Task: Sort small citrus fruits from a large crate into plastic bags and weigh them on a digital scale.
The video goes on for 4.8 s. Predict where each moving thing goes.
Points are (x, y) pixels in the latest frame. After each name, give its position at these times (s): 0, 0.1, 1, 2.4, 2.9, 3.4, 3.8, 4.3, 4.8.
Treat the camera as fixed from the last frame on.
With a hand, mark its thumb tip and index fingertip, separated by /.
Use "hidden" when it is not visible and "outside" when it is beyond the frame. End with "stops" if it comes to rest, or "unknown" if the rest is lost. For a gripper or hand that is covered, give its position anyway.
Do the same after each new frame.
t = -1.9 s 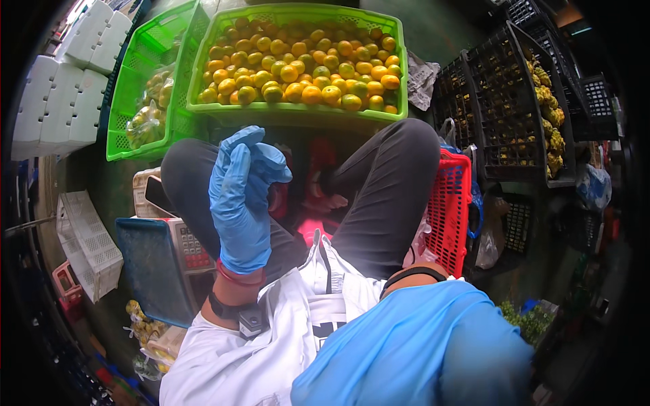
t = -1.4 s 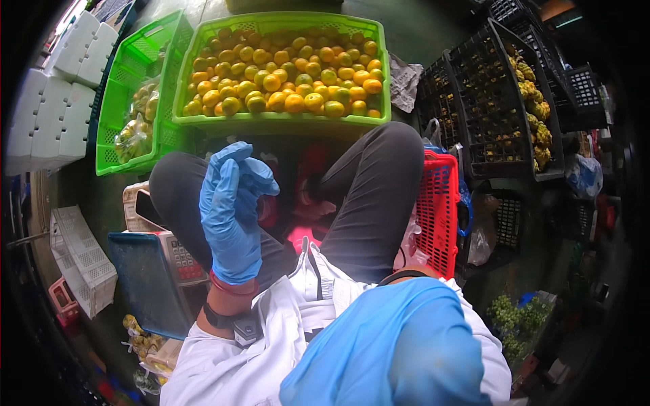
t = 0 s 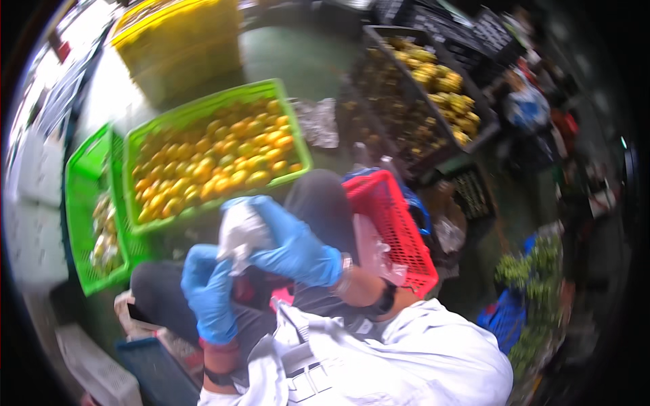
crumpled white tissue: (242, 233) (248, 238) (229, 249) (221, 252) (206, 250) (217, 250) (222, 263) hidden hidden
left hand: (228, 256)/(221, 255) (232, 259)/(225, 258) (229, 261)/(221, 256) (209, 251)/(211, 255) (211, 253)/(212, 241) (211, 254)/(213, 247) (196, 258)/(187, 238) (191, 263)/(189, 245) (194, 263)/(195, 247)
right hand: (242, 253)/(240, 207) (250, 253)/(244, 215) (232, 258)/(221, 228) (223, 264)/(221, 242) (221, 256)/(212, 242) (219, 261)/(214, 240) (228, 267)/(221, 241) outside outside

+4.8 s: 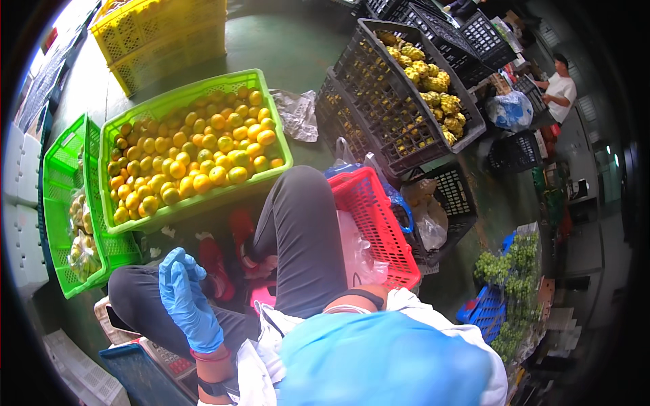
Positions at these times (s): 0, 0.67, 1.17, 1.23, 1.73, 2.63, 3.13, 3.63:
clear plastic bag: (357, 252) (357, 252) (357, 252) (357, 252) (357, 252) (357, 252) (357, 252) (337, 249)
left hand: (177, 265)/(178, 247) (183, 265)/(183, 247) (184, 265)/(185, 248) (184, 262)/(184, 246) (187, 261)/(188, 246) (189, 262)/(191, 247) (181, 265)/(181, 245) (199, 247)/(204, 226)
right hand: outside outside outside outside outside/(412, 388) outside (382, 187)/(366, 185) (325, 253)/(328, 251)

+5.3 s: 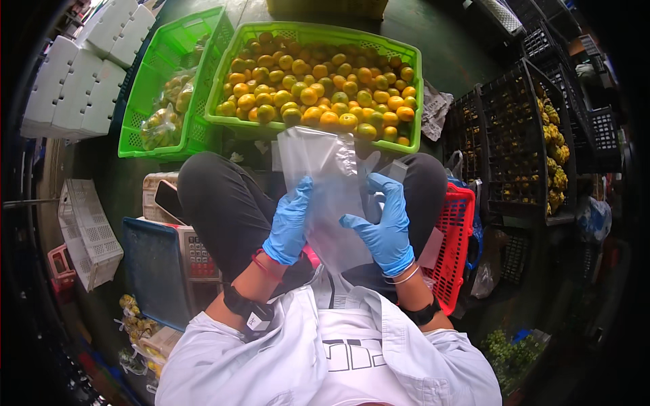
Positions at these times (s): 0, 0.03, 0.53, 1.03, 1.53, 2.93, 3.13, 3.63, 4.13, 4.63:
clear plastic bag: (325, 193) (326, 190) (319, 184) (320, 198) (339, 197) (322, 103) (312, 85) (315, 79) (345, 55) (339, 59)
left hand: (309, 182)/(322, 180) (310, 184)/(322, 180) (302, 172)/(324, 162) (301, 181)/(324, 174) (333, 194)/(327, 180) (280, 89)/(270, 68) (313, 93)/(314, 94) (277, 68)/(278, 65) (332, 50)/(333, 44) (328, 58)/(315, 55)
right hand: (347, 213)/(370, 183) (342, 210)/(365, 178) (325, 248)/(312, 237) (360, 199)/(354, 198) (360, 180)/(353, 179) (365, 91)/(366, 91) (346, 84)/(346, 83) (359, 65)/(359, 64) (353, 57)/(362, 53) (350, 58)/(363, 56)

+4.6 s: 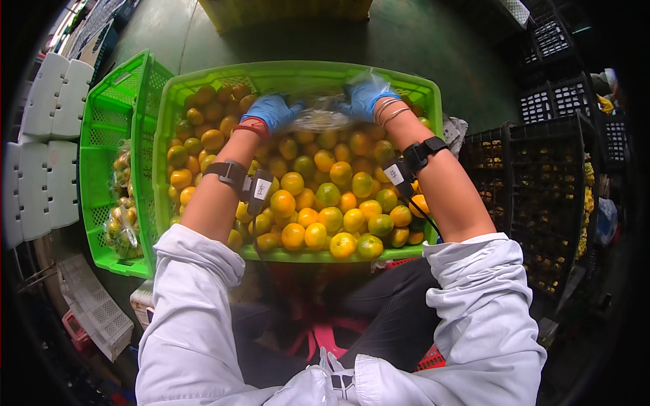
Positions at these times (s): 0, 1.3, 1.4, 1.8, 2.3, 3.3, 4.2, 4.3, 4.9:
clear plastic bag: (320, 112) (337, 125) (339, 126) (338, 133) (334, 141) (333, 156) (321, 115) (322, 109) (77, 378)
left hand: (304, 105)/(285, 98) (316, 101)/(308, 126) (321, 104)/(306, 126) (311, 126)/(309, 121) (313, 118)/(317, 129) (301, 226)/(293, 166) (295, 142)/(291, 155) (295, 89)/(297, 97) unknown
right hand: (336, 102)/(354, 92) (379, 105)/(360, 108) (374, 103)/(359, 109) (368, 114)/(353, 119) (352, 128)/(345, 140) (365, 188)/(370, 138) (351, 129)/(362, 130) (353, 87)/(343, 99) unknown

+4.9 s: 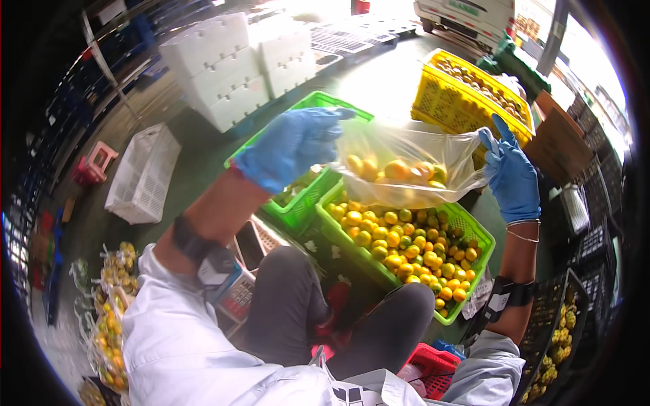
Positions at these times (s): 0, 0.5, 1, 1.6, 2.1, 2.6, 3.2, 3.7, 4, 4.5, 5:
clear plastic bag: (404, 164) (160, 260) (181, 274) (177, 272) (174, 277) (173, 273) (183, 280) (181, 280) (185, 271) (182, 270) (199, 273)
left hand: (331, 110)/(348, 113) (120, 282)/(122, 268) (148, 296)/(150, 289) (126, 310)/(121, 300) (138, 304)/(129, 300) (142, 296)/(143, 288) (143, 299)/(146, 292) (133, 307)/(128, 305) (174, 275)/(171, 271) (176, 286)/(180, 278) (153, 257)/(161, 262)
right hand: (509, 144)/(492, 116) (168, 186)/(165, 177) (393, 221)/(406, 209) (409, 241)/(422, 225) (413, 235)/(415, 223) (190, 291)/(177, 281) (398, 228)/(406, 215) (418, 248)/(419, 244) (251, 286)/(243, 275) (178, 281)/(173, 285) (171, 266)/(156, 254)

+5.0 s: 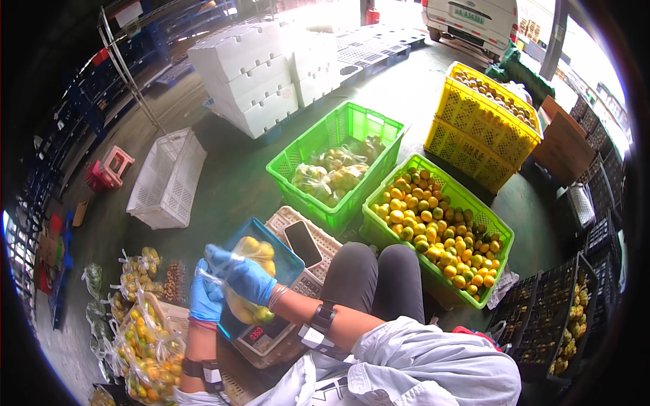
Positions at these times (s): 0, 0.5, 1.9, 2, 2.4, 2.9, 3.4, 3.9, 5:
clear plastic bag: (251, 276) (255, 275) (260, 287) (270, 274) (315, 181) (358, 167) stops
clear plastic bag: hidden hidden hidden hidden hidden (426, 375) (422, 371) (420, 370) (449, 318)
left hand: (203, 262)/(213, 266) (206, 258)/(207, 256) (240, 283)/(234, 269) (267, 291)/(262, 276) (314, 152)/(308, 155) (459, 220)/(468, 204) (459, 289)/(464, 283) (458, 300)/(464, 299) (434, 287)/(438, 289)
right hand: (228, 269)/(208, 258) (246, 288)/(247, 287) (265, 277)/(270, 284) (243, 289)/(244, 291) (460, 248)/(463, 240) (430, 379)/(430, 385) (441, 382)/(453, 384) (428, 384)/(429, 384) (476, 384)/(478, 385)

